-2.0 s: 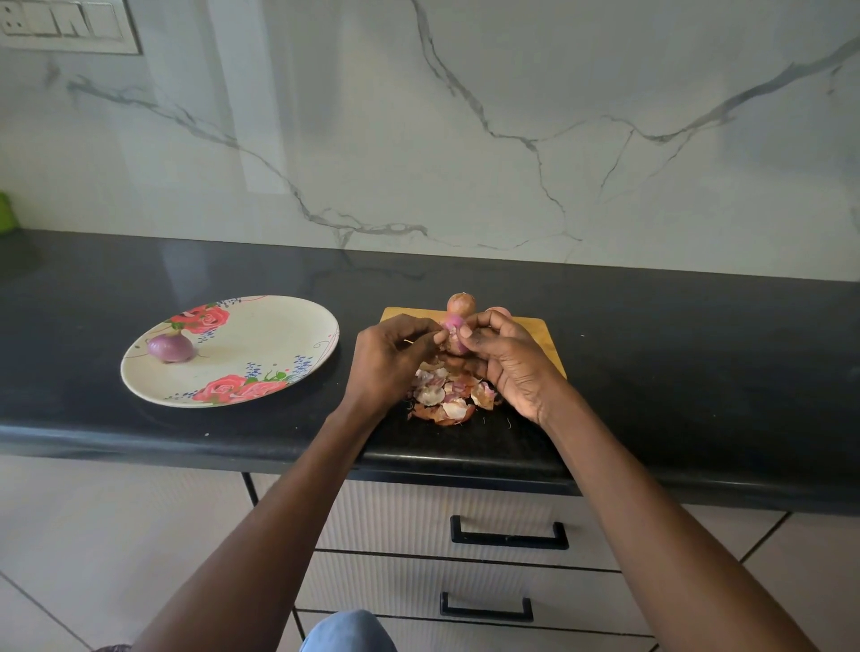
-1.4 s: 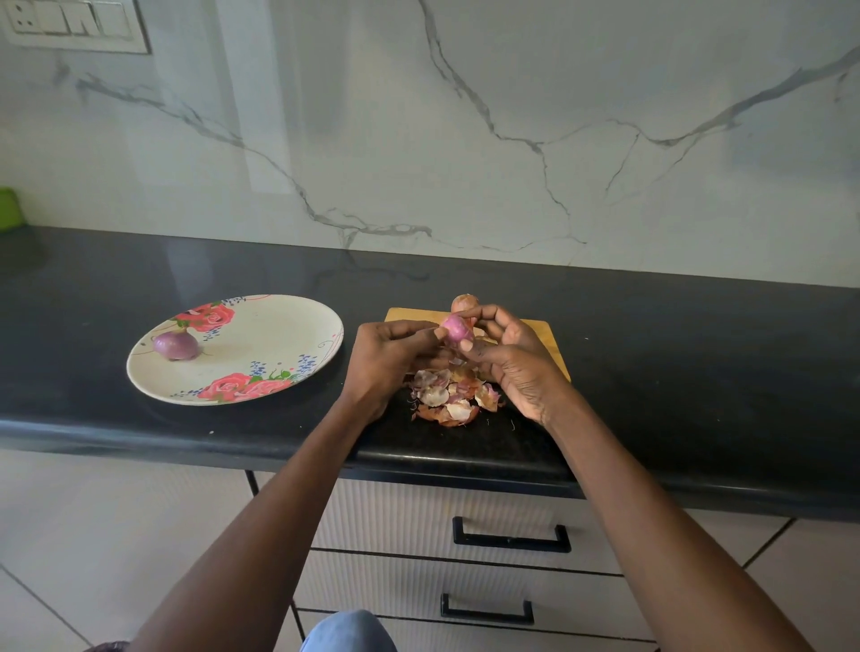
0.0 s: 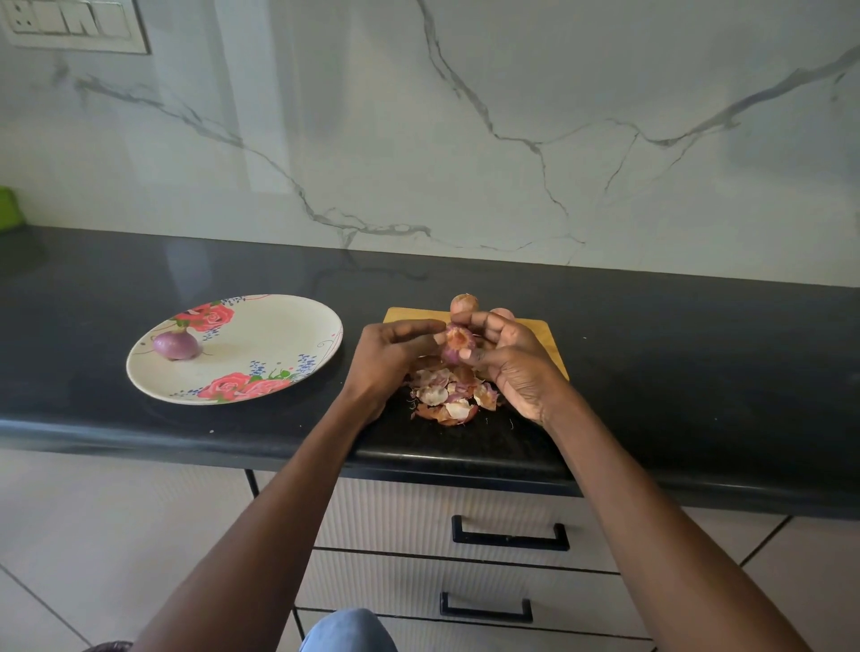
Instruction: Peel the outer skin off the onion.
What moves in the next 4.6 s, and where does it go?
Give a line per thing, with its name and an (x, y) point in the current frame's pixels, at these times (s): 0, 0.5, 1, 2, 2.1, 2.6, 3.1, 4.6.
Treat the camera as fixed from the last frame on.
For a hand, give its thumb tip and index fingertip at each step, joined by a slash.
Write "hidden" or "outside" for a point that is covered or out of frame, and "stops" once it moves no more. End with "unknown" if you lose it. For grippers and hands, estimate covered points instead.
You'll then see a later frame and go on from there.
right hand: (455, 363)/(450, 326) (455, 360)/(452, 318) (444, 358)/(450, 323) (461, 363)/(448, 318) (461, 363)/(448, 318) (455, 353)/(453, 317) (464, 328)/(453, 330) (473, 325)/(458, 316)

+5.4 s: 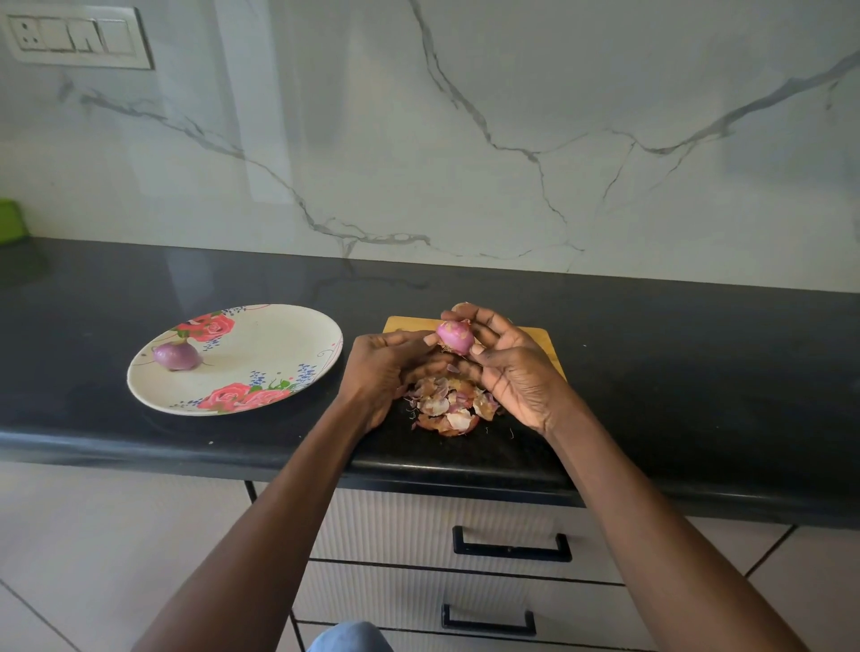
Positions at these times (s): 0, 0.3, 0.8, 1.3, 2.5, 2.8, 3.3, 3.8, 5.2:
left hand: (432, 344)/(440, 345) (437, 348)/(443, 342) (434, 348)/(440, 357) (413, 339)/(422, 333) (430, 345)/(439, 337) (437, 344)/(440, 334) (426, 339)/(433, 342) (433, 333)/(445, 342) (432, 344)/(442, 333)
right hand: (465, 356)/(454, 316) (461, 360)/(452, 322) (450, 357)/(449, 327) (457, 349)/(455, 317) (447, 370)/(446, 323) (449, 367)/(448, 322) (447, 368)/(446, 325) (434, 372)/(441, 328) (439, 370)/(445, 319)

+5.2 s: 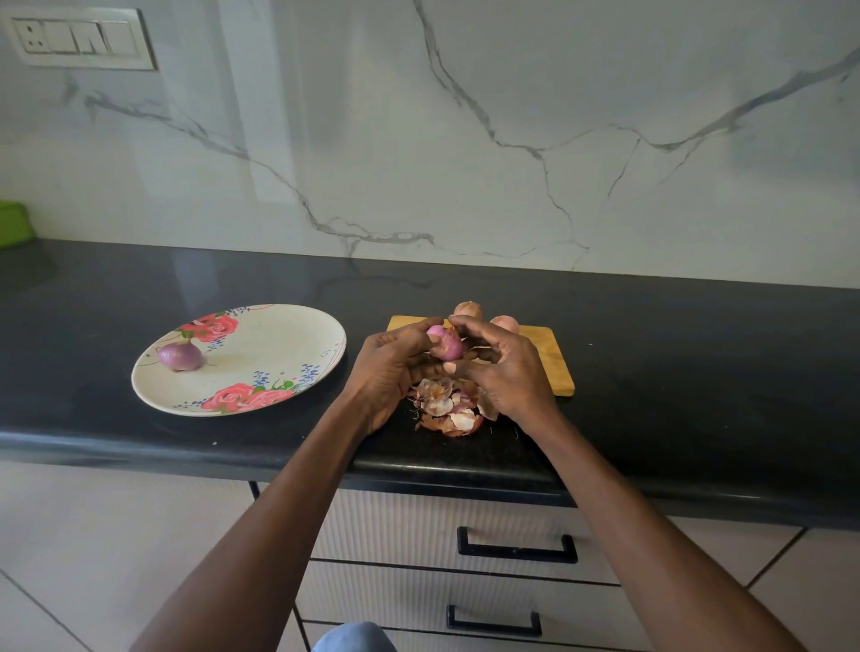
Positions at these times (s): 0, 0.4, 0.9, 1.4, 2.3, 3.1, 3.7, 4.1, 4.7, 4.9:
small purple onion: (445, 343) (445, 345) (448, 337) (457, 330) (457, 332) (452, 339) (457, 335) (455, 335) (453, 331) (455, 343)
left hand: (436, 343)/(445, 333) (434, 344)/(449, 332) (431, 343)/(444, 328) (448, 345)/(446, 327) (446, 342)/(454, 312) (425, 331)/(429, 339) (426, 340)/(438, 332) (428, 341)/(439, 339) (432, 339)/(438, 327) (436, 348)/(447, 336)
right hand: (443, 369)/(448, 319) (443, 373)/(447, 323) (443, 360)/(454, 314) (451, 353)/(458, 319) (451, 348)/(455, 329) (446, 353)/(451, 331) (443, 354)/(459, 317) (446, 358)/(459, 317) (471, 324)/(466, 337) (470, 327)/(455, 333)

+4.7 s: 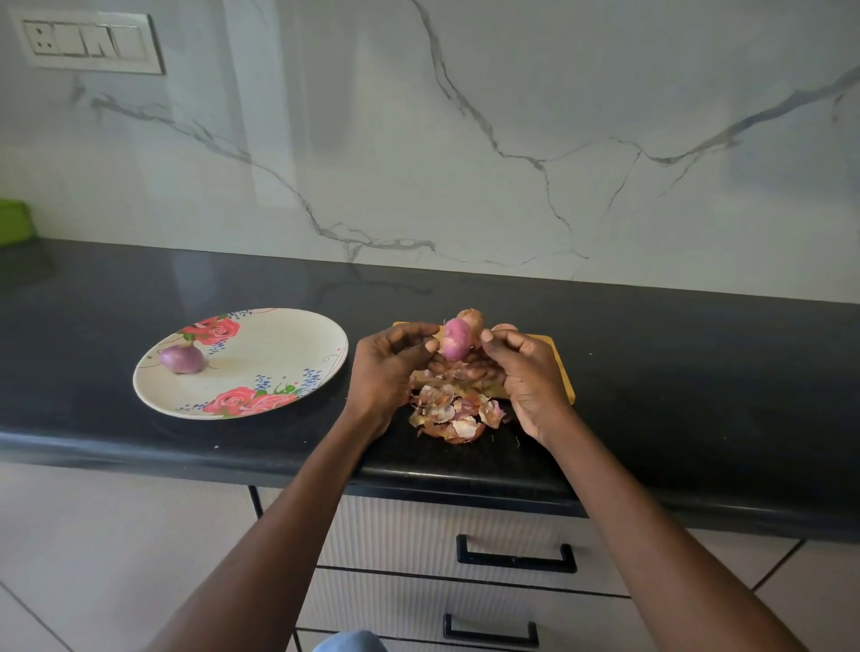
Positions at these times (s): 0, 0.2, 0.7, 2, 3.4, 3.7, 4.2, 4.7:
small purple onion: (456, 339) (458, 350) (465, 339) (463, 339) (458, 356) (456, 352) (457, 354) (448, 355)
left hand: (435, 346)/(441, 334) (438, 355)/(450, 344) (447, 337)/(447, 361) (440, 340)/(443, 323) (443, 349)/(442, 344) (438, 344)/(437, 347) (438, 357)/(437, 352) (429, 351)/(431, 362)
right hand: (474, 332)/(469, 345) (473, 335)/(458, 341) (477, 327)/(459, 339) (448, 356)/(456, 320) (446, 368)/(456, 341) (446, 360)/(454, 346) (449, 362)/(458, 346) (444, 360)/(449, 342)

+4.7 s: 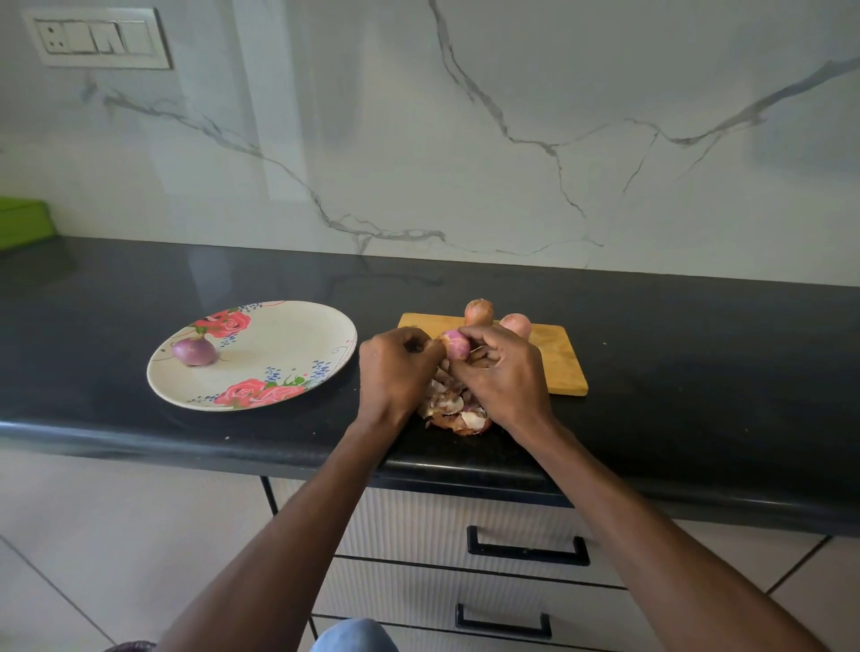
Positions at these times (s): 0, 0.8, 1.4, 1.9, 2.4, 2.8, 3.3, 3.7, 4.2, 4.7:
small purple onion: (456, 345) (455, 337) (443, 344) (452, 350) (448, 349) (444, 342) (455, 325) (444, 313) (442, 320) (443, 312)
left hand: (436, 342)/(438, 353) (455, 341)/(451, 319) (465, 361)/(438, 324) (467, 366)/(451, 333) (454, 359)/(447, 343) (459, 354)/(435, 333) (455, 330)/(459, 322) (438, 316)/(441, 308) (458, 335)/(436, 308) (442, 320)/(438, 304)
right hand: (451, 351)/(456, 332) (471, 345)/(461, 320) (462, 343)/(462, 337) (470, 337)/(468, 339) (464, 330)/(469, 329) (467, 327)/(461, 334) (474, 316)/(485, 301) (484, 314)/(491, 302) (460, 322)/(460, 314) (483, 317)/(473, 317)

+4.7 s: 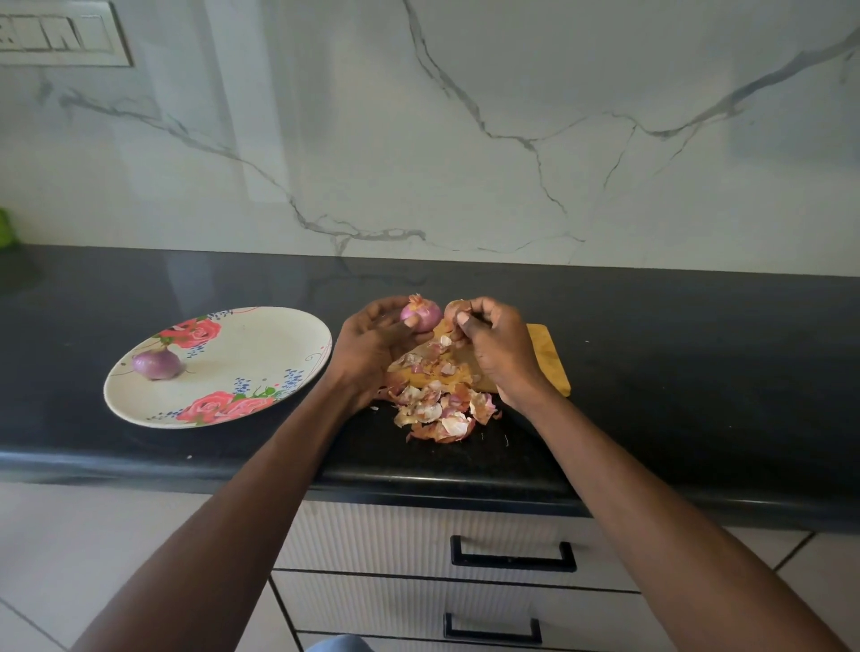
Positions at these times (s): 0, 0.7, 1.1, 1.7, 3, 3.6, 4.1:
small purple onion: (421, 315) (431, 328) (430, 333) (435, 325) (440, 321) stops
left hand: (419, 323)/(416, 307) (429, 331)/(421, 313) (413, 334)/(421, 332) (420, 328)/(418, 312) (428, 326)/(418, 306) (428, 332)/(429, 322) (417, 340)/(426, 328)
right hand: (463, 318)/(453, 318) (426, 333)/(429, 301) (434, 335)/(435, 309) (439, 330)/(446, 305) (433, 340)/(448, 305) (437, 325)/(444, 301) (443, 329)/(442, 317)

